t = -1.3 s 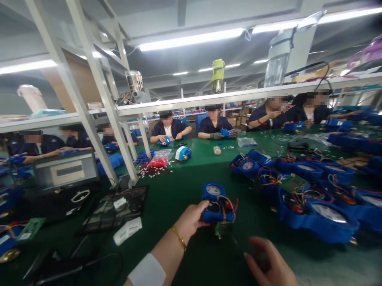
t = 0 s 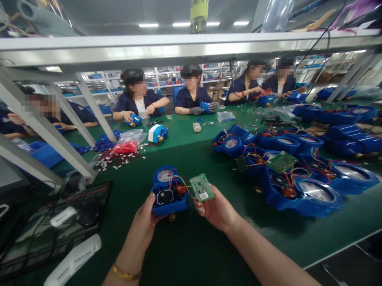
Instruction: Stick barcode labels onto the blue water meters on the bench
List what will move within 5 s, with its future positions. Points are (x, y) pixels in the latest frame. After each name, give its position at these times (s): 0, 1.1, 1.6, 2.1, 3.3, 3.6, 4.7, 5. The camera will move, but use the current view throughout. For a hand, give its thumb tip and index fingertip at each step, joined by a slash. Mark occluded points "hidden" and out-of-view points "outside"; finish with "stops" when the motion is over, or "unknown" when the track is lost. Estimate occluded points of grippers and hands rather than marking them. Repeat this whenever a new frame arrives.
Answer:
long white barcode label strip: (74, 261) (74, 261) (87, 260) (106, 253) (136, 232) (141, 229) (142, 235) (135, 232)
left hand: (155, 194)/(159, 195) (48, 276)/(37, 254) (78, 275)/(71, 264) (106, 252)/(109, 246) unknown
right hand: (205, 184)/(195, 193) (196, 197)/(196, 193) (195, 197)/(195, 196) (215, 189)/(212, 179) unknown

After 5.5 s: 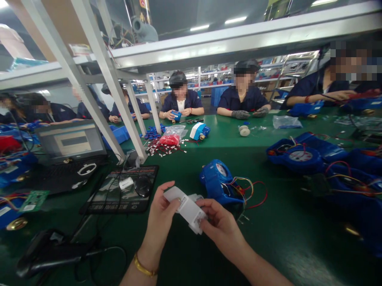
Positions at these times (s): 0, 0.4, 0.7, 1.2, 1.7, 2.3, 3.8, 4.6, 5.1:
long white barcode label strip: (186, 208) (188, 210) (186, 209) (191, 204) (189, 205) (169, 192) (162, 191) stops
single barcode sticker: hidden hidden hidden hidden hidden (198, 219) (275, 213) (231, 184) (223, 179)
left hand: (181, 199)/(174, 184) (184, 200)/(176, 182) (179, 198)/(174, 185) (193, 209)/(186, 188) (197, 210)/(190, 192) (173, 192)/(162, 178) (221, 182)/(204, 177) (205, 175)/(212, 181) (203, 175)/(211, 180)
right hand: (198, 222)/(195, 207) (198, 222)/(195, 207) (198, 220)/(196, 206) (203, 215)/(197, 208) (203, 216)/(197, 214) (221, 221)/(219, 220) (276, 204)/(268, 203) (243, 179)/(240, 184) (237, 175)/(232, 179)

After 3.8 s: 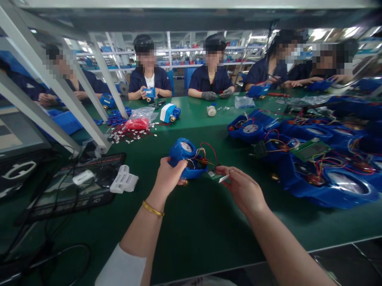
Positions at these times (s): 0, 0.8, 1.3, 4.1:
blue water meter with circuit board: (187, 159) (182, 158) (182, 156) (122, 137)
blue water meter with circuit board: (325, 181) (325, 181) (325, 181) (292, 193)
single barcode sticker: (224, 178) (191, 162) (185, 159) (121, 140)
left hand: (186, 162)/(172, 159) (170, 157)/(178, 161) (169, 157)/(177, 161) (174, 154)/(173, 152)
right hand: (226, 170)/(222, 172) (201, 154)/(200, 159) (197, 152)/(194, 156) (321, 189)/(306, 190)

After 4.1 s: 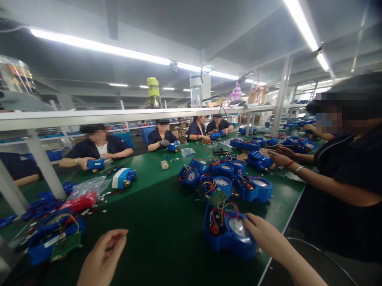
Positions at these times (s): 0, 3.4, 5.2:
blue water meter with circuit board: (230, 230) (112, 277) (121, 265)
right hand: (241, 217)/(239, 222) (116, 282)/(106, 266) (160, 243)/(156, 231)

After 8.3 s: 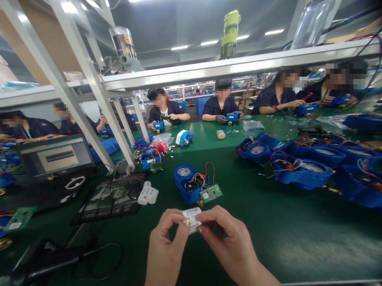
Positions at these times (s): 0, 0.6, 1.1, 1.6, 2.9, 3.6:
short folded barcode label strip: (192, 219) (182, 217) (178, 220) (150, 209) stops
single barcode sticker: hidden (193, 237) (206, 202) (205, 194) (192, 181) (191, 183)
left hand: (187, 222)/(187, 230) (173, 214)/(172, 219) (185, 200)/(180, 197) (186, 183)/(186, 187) (180, 179)/(186, 182) (180, 180)/(186, 183)
right hand: (202, 223)/(198, 223) (204, 230)/(202, 236) (215, 201)/(213, 203) (214, 193)/(213, 193) (201, 177)/(199, 177) (199, 180)/(205, 172)

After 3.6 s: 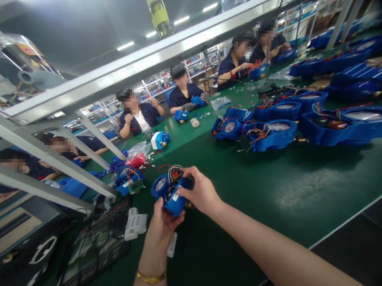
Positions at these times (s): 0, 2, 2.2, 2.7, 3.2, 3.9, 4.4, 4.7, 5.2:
blue water meter with circuit board: (171, 192) (147, 167) stops
blue water meter with circuit board: (270, 135) (264, 139) (249, 151) (179, 208) (175, 196) (172, 196) (170, 198) (173, 199) (174, 197)
short folded barcode label strip: (172, 245) (172, 245) (172, 245) (172, 245) (172, 245) (172, 245) (172, 245) (172, 245) (140, 252)
single barcode sticker: (176, 196) (147, 168) (147, 168) (147, 168) (147, 168) (147, 168) (147, 168) hidden hidden
left hand: (163, 197)/(172, 196) (166, 202)/(160, 195) (167, 204)/(165, 195) (164, 199)/(174, 202) (161, 198)/(166, 196) (160, 196)/(164, 194) (160, 197)/(165, 195) (158, 199)/(168, 200) (137, 246)/(132, 245)
right hand: (182, 190)/(185, 179) (248, 126)/(253, 126) (236, 137)/(240, 138) (157, 186)/(163, 188) (206, 208)/(188, 197) (200, 179)/(199, 192) (202, 183)/(199, 192) (205, 207)/(198, 195) (203, 204)/(198, 193)

